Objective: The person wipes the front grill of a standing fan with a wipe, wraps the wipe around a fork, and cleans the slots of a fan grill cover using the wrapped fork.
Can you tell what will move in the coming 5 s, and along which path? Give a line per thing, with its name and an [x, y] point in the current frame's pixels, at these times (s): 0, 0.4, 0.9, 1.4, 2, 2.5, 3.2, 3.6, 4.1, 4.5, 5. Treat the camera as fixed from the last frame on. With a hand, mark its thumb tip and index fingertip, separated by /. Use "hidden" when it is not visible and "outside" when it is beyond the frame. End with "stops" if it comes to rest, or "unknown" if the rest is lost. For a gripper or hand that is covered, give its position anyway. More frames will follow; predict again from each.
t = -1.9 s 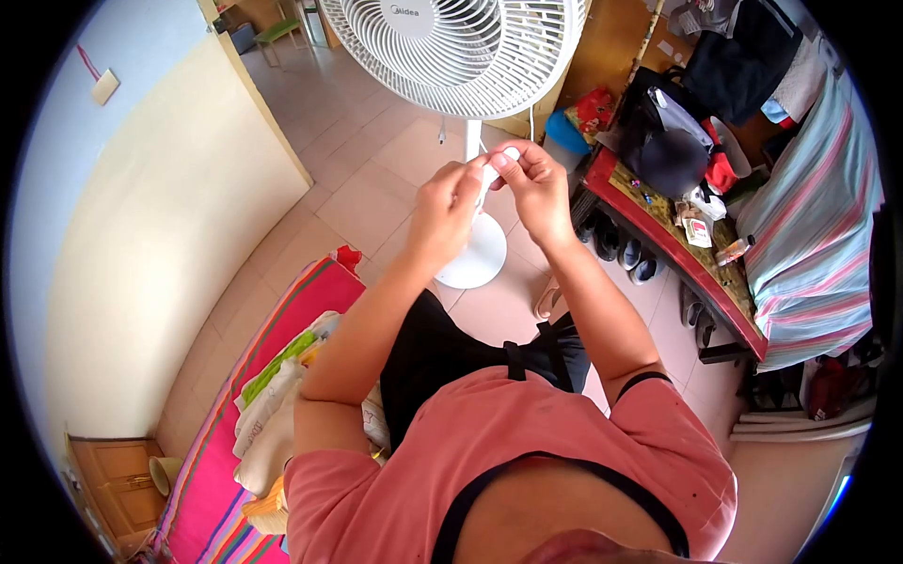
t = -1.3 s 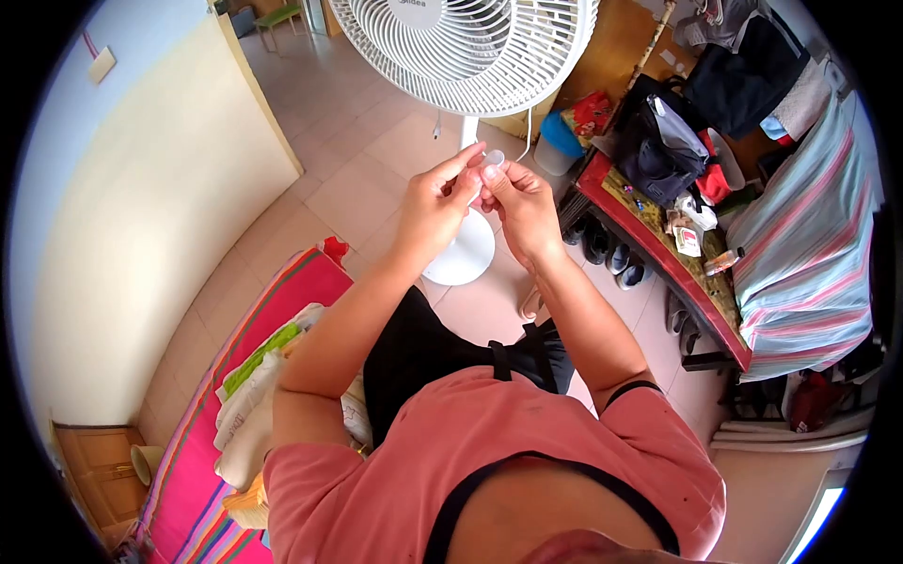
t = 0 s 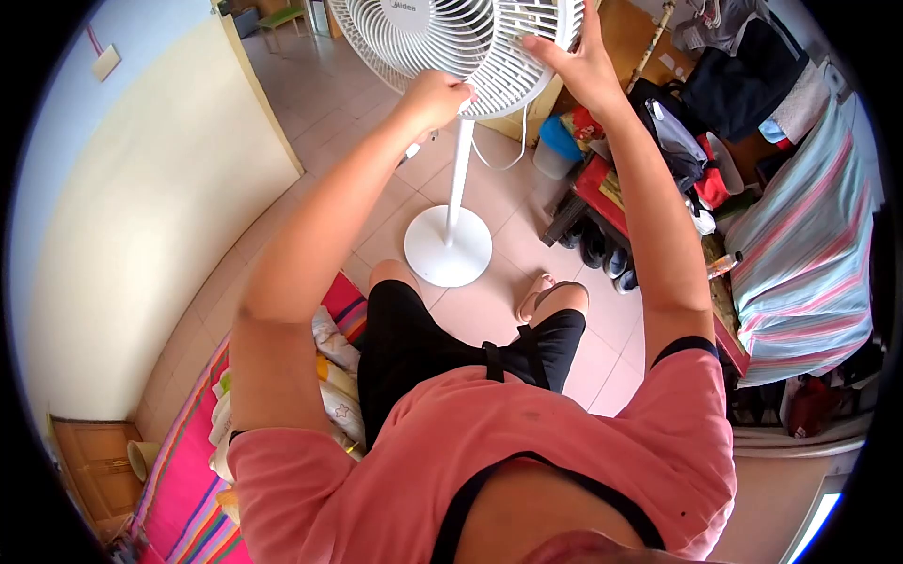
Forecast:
metal fork wrapped in a white wipe: [449, 116] [436, 137] [454, 114] [445, 113] [454, 117] [433, 123] [462, 122] [453, 115] [460, 102] [461, 120] [456, 108]
left hand: [473, 87]/[475, 96] [449, 120]/[451, 135] [470, 97]/[470, 110] [455, 100]/[455, 108] [469, 102]/[471, 109] [454, 125]/[459, 98] [472, 101]/[479, 114] [462, 97]/[465, 111] [475, 78]/[474, 92] [471, 88]/[475, 113] [471, 79]/[474, 95]

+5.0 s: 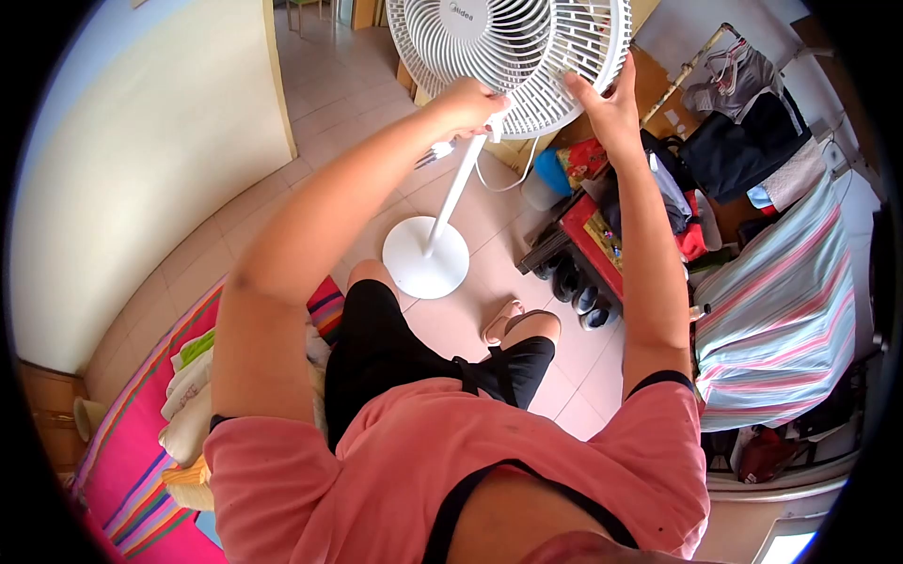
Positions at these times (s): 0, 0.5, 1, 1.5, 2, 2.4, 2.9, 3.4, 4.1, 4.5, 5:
metal fork wrapped in a white wipe: [485, 124] [483, 137] [495, 128] [463, 126] [491, 120] [444, 128] [457, 120] [506, 128] [506, 121] [492, 124] [507, 115]
left hand: [507, 100]/[505, 116] [496, 124]/[499, 137] [507, 110]/[508, 126] [466, 110]/[470, 126] [516, 100]/[508, 118] [460, 112]/[462, 127] [468, 101]/[466, 115] [513, 118]/[512, 136] [524, 97]/[518, 120] [499, 108]/[492, 128] [525, 98]/[511, 116]

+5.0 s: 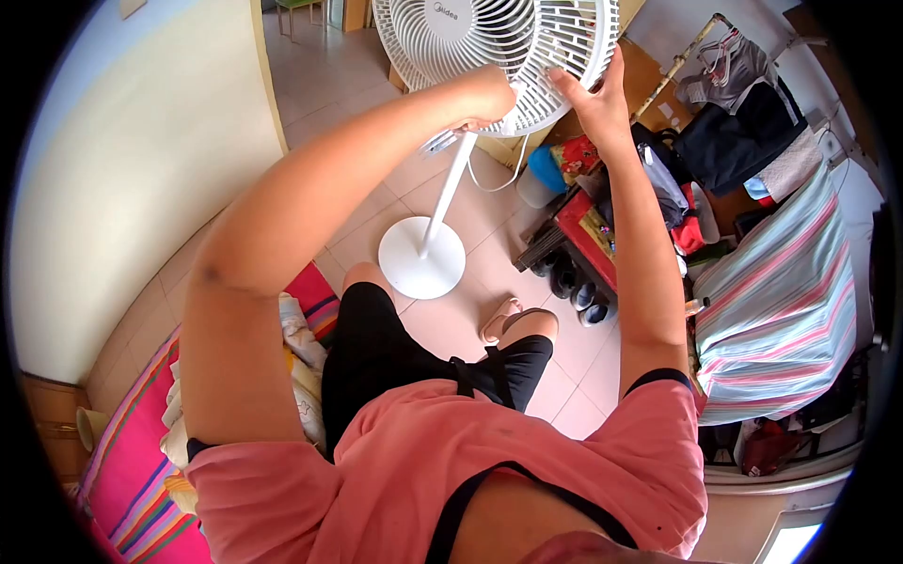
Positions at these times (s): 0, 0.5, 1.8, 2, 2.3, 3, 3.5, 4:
metal fork wrapped in a white wipe: [494, 113] [478, 128] [489, 123] [495, 116] [505, 108] [501, 111] [479, 115] [507, 106]
left hand: [512, 95]/[498, 113] [487, 115]/[483, 134] [497, 102]/[493, 127] [500, 98]/[494, 122] [521, 82]/[508, 110] [511, 90]/[508, 114] [492, 98]/[487, 123] [523, 85]/[513, 108]

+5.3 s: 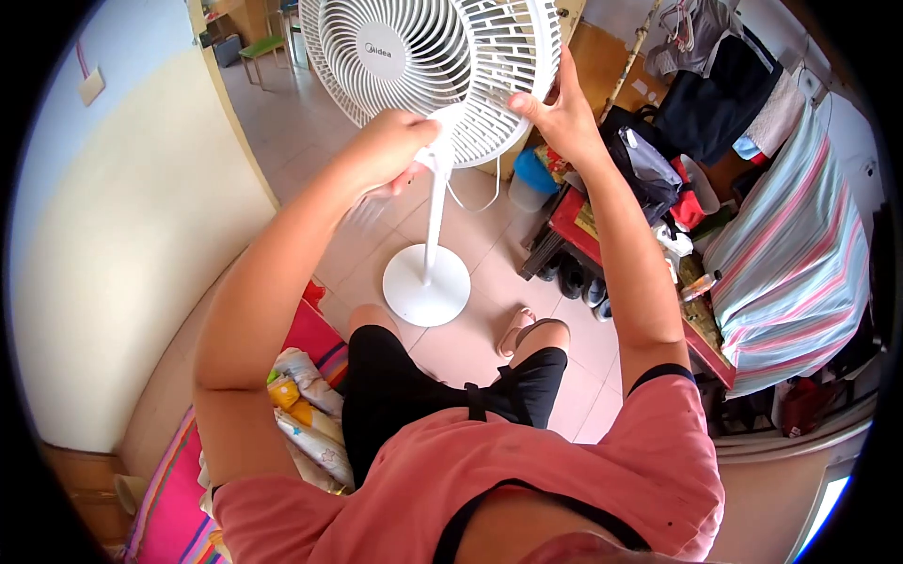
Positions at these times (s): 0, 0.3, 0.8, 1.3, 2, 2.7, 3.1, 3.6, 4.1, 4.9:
metal fork wrapped in a white wipe: [433, 144] [450, 128] [454, 120] [481, 133] [409, 133] [471, 90] [416, 158] [447, 222] [461, 266] [447, 279]
white standing fan: [429, 70] [429, 70] [428, 71] [429, 59] [431, 68] [431, 59] [421, 67] [432, 117] stops
left hand: [444, 123]/[440, 148] [458, 101]/[463, 130] [465, 98]/[464, 125] [497, 105]/[496, 132] [410, 106]/[419, 134] [477, 74]/[478, 98] [409, 162]/[417, 164] [427, 235]/[451, 205] [437, 278]/[452, 252] [435, 281]/[442, 275]
right hand: [502, 102]/[545, 39] [501, 103]/[546, 39] [502, 101]/[548, 40] [498, 105]/[545, 41] [500, 106]/[543, 37] [506, 102]/[548, 38] [513, 98]/[553, 46] [464, 240]/[464, 211] [465, 269]/[463, 262] [484, 272]/[481, 252]

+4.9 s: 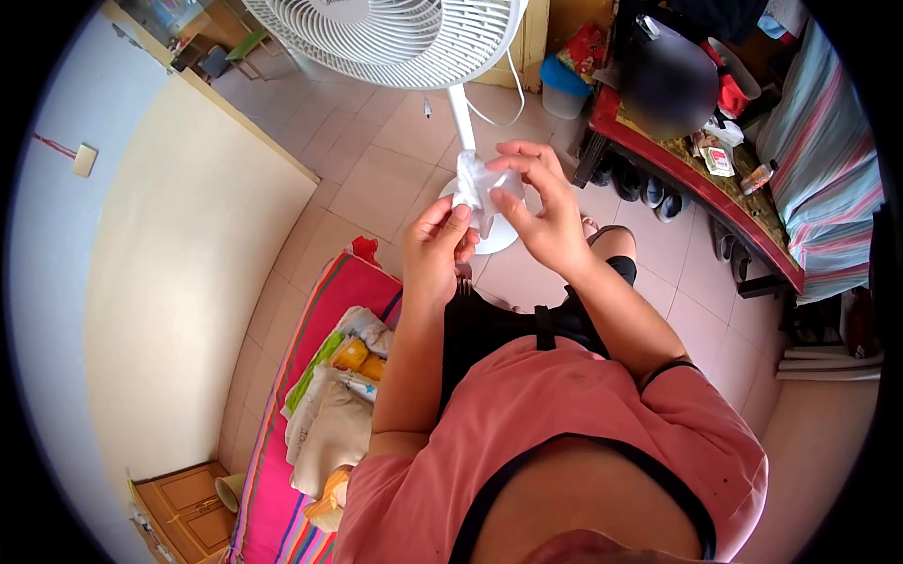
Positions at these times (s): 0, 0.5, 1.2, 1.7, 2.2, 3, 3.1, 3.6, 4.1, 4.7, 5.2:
metal fork wrapped in a white wipe: [474, 200] [493, 223] [494, 222] [481, 223] [489, 225] [500, 227] [503, 225] [494, 241] [499, 234] [495, 235] [503, 237]
left hand: [462, 205]/[470, 197] [489, 223]/[487, 206] [477, 214]/[474, 202] [459, 218]/[471, 203] [467, 220]/[476, 204] [499, 244]/[490, 235] [498, 239]/[488, 238] [474, 240]/[481, 211] [489, 231]/[487, 218] [503, 236]/[497, 237] [493, 229]/[487, 219]
right hand: [511, 184]/[501, 162] [495, 185]/[484, 178] [520, 183]/[513, 186] [500, 198]/[485, 192] [520, 227]/[519, 227] [517, 187]/[516, 215] [525, 199]/[519, 218] [528, 223]/[517, 214] [531, 232]/[530, 231] [528, 202]/[513, 197] [518, 236]/[511, 219]

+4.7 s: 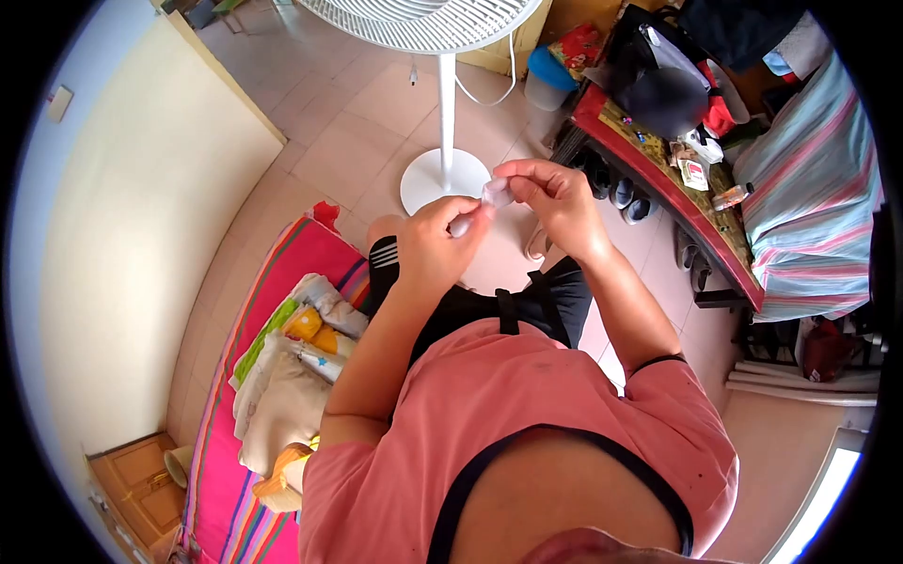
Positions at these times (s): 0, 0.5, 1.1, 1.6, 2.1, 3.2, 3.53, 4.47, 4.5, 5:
metal fork wrapped in a white wipe: [477, 209] [486, 211] [465, 221] [400, 20] outside hidden hidden outside outside outside
white standing fan: [418, 17] [418, 17] [418, 17] [418, 17] [418, 17] [418, 17] [418, 17] outside stops
left hand: [486, 211]/[478, 211] [476, 203]/[471, 191] [454, 224]/[459, 221] [396, 26]/[385, 26] outside unknown
right hand: [516, 179]/[501, 172] [502, 213]/[496, 194] [482, 215]/[478, 204] [402, 30]/[405, 11] outside unknown

